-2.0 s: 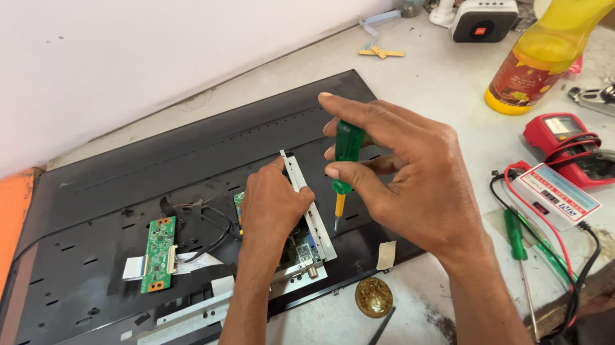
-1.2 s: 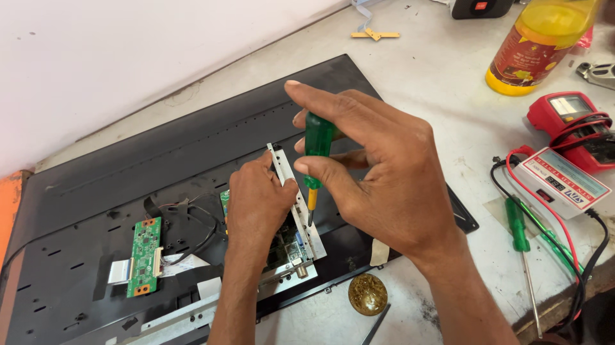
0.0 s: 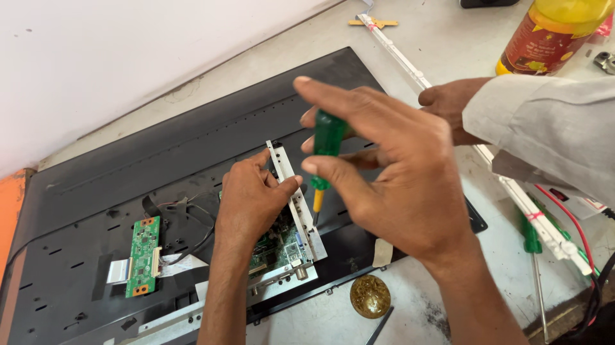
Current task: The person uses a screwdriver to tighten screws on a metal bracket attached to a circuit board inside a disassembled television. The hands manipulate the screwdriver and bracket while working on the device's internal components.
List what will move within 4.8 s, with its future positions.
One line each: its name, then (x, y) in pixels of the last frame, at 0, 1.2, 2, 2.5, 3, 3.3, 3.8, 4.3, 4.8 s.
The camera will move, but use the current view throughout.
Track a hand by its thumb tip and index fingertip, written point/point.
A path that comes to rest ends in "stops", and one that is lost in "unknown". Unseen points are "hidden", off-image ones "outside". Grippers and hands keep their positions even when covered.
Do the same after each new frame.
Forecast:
green and yellow screwdriver: (325, 156) (245, 42) (239, 57) (244, 54) (239, 60) (244, 56) (240, 57) (243, 51) (239, 46)
left hand: (299, 182)/(277, 163) (202, 145)/(247, 135) (217, 139)/(264, 126) (220, 141)/(263, 127) (218, 138)/(263, 125) (225, 139)/(263, 125) (228, 140)/(264, 124) (231, 146)/(253, 137) (224, 139)/(240, 140)
right hand: (315, 159)/(303, 79) (232, 32)/outside (229, 52)/outside (237, 44)/outside (232, 52)/outside (239, 45)/outside (235, 48)/outside (247, 39)/outside (244, 34)/outside

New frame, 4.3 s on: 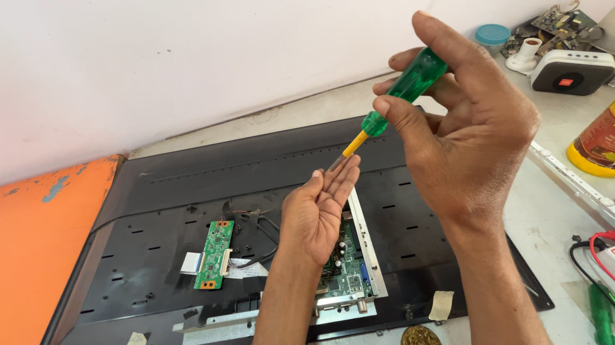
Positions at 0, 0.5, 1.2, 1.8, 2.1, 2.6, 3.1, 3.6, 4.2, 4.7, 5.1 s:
green and yellow screwdriver: (389, 106) (391, 103) (386, 104) (386, 106) (389, 103) (423, 101) (398, 117) (391, 124) (382, 127) (374, 129) (368, 129)
small dark screw: hidden (326, 167) (325, 167) (325, 165) (323, 166) (357, 168) (364, 187) (366, 192) stops
left hand: (314, 171)/(332, 166) (310, 164)/(321, 167) (313, 164)/(325, 168) (315, 163)/(327, 166) (310, 159)/(330, 165) (347, 186)/(318, 158) (371, 227)/(338, 175) (374, 233)/(341, 178) (377, 236)/(345, 194) (379, 233)/(344, 186) (378, 231)/(340, 184)
right hand: (391, 96)/(422, 32) (392, 94)/(428, 29) (386, 93)/(424, 31) (380, 92)/(423, 38) (387, 89)/(428, 36) (416, 85)/(454, 32) (376, 115)/(402, 63) (368, 121)/(393, 72) (359, 127)/(382, 76) (357, 134)/(371, 74) (358, 139)/(362, 78)

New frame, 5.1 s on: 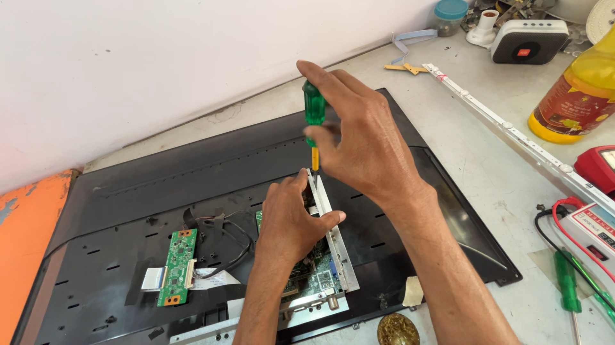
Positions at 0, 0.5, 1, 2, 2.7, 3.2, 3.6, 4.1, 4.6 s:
green and yellow screwdriver: (314, 120) (320, 123) (315, 124) (314, 125) (309, 129) (306, 129) (304, 127) (312, 131) (302, 130)
left hand: (345, 223)/(303, 179) (342, 225)/(304, 170) (347, 227)/(302, 174) (346, 229)/(303, 173) (342, 242)/(304, 172) (340, 242)/(304, 170) (343, 250)/(304, 171) stops
right hand: (307, 132)/(300, 66) (304, 129)/(303, 66) (299, 132)/(297, 61) (305, 129)/(295, 67) (298, 138)/(285, 75) (294, 138)/(281, 75) (292, 138)/(277, 76) (296, 141)/(282, 78) (297, 142)/(273, 80)

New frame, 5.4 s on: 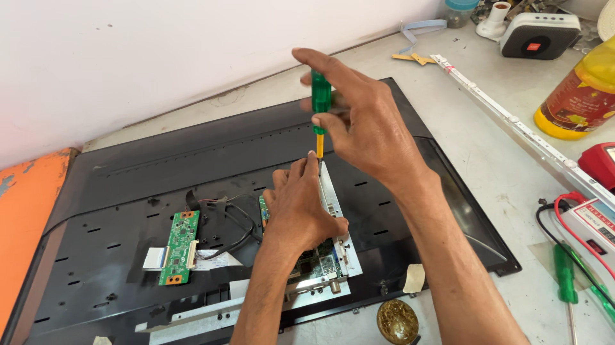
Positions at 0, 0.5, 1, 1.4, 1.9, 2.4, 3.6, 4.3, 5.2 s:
green and yellow screwdriver: (321, 109) (322, 108) (320, 110) (325, 107) (318, 108) (377, 152) (341, 153) (357, 121) (353, 125)
small dark screw: hidden hidden hidden hidden hidden hidden (344, 235) (332, 212) (335, 210)
left hand: (345, 237)/(308, 158) (347, 241)/(309, 157) (347, 243)/(309, 159) (346, 242)/(308, 158) (342, 239)/(305, 159) (346, 229)/(307, 161) (332, 217)/(317, 162) (346, 230)/(339, 212) (343, 220)/(339, 213)
right hand: (317, 114)/(299, 52) (319, 112)/(304, 55) (314, 116)/(302, 59) (312, 121)/(308, 56) (304, 119)/(299, 57) (365, 160)/(348, 88) (331, 168)/(323, 103) (350, 129)/(348, 65) (342, 135)/(340, 68)

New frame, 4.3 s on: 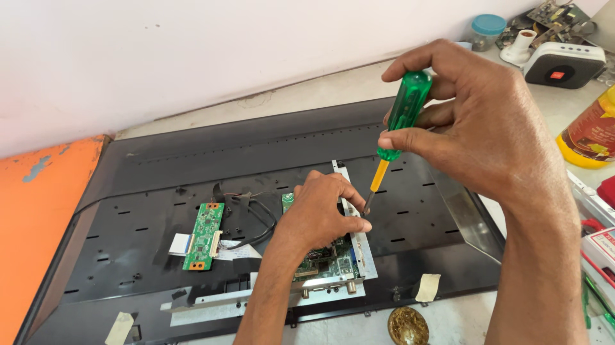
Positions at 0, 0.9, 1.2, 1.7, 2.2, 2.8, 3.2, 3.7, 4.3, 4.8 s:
green and yellow screwdriver: (397, 132) (392, 135) (395, 134) (389, 168) (384, 173) (381, 174) (382, 176) (381, 175) (397, 164) (425, 139)
small dark screw: (365, 214) (362, 214) (363, 214) (382, 247) (382, 248) (381, 250) (381, 249) (378, 251) (381, 242) (383, 214)
left hand: (368, 235)/(362, 217) (366, 226)/(363, 219) (363, 233)/(362, 214) (348, 227)/(371, 229) (333, 230)/(368, 234) (333, 226)/(363, 238) (334, 228)/(362, 237) (334, 226)/(360, 234) (338, 223)/(365, 227) (372, 241)/(369, 218)
right hand: (389, 139)/(393, 80) (380, 144)/(385, 82) (383, 144)/(392, 81) (378, 185)/(378, 126) (376, 185)/(379, 130) (369, 184)/(373, 134) (374, 183)/(377, 135) (373, 186)/(378, 138) (388, 175)/(397, 120) (414, 146)/(431, 97)

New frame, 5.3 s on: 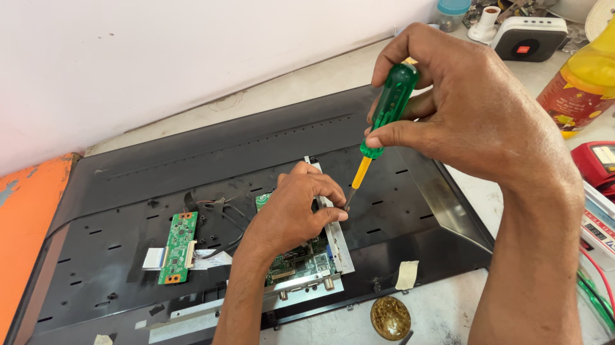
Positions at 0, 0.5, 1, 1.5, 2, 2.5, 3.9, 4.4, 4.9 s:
green and yellow screwdriver: (381, 127) (382, 122) (381, 120) (375, 118) (380, 117) (375, 157) (357, 167) stops
small dark screw: (345, 209) (344, 204) (342, 202) (341, 198) (341, 198) (358, 243) (351, 244) stops
left hand: (348, 222)/(343, 212) (347, 217)/(342, 208) (346, 214)/(341, 205) (347, 210)/(341, 199) (340, 224)/(338, 193) (309, 239)/(344, 231) (310, 223)/(328, 230) stops
right hand: (373, 130)/(386, 83) (375, 124)/(388, 75) (375, 123)/(386, 75) (362, 129)/(386, 69) (370, 125)/(392, 69) (367, 171)/(372, 109) (352, 187)/(353, 130) stops

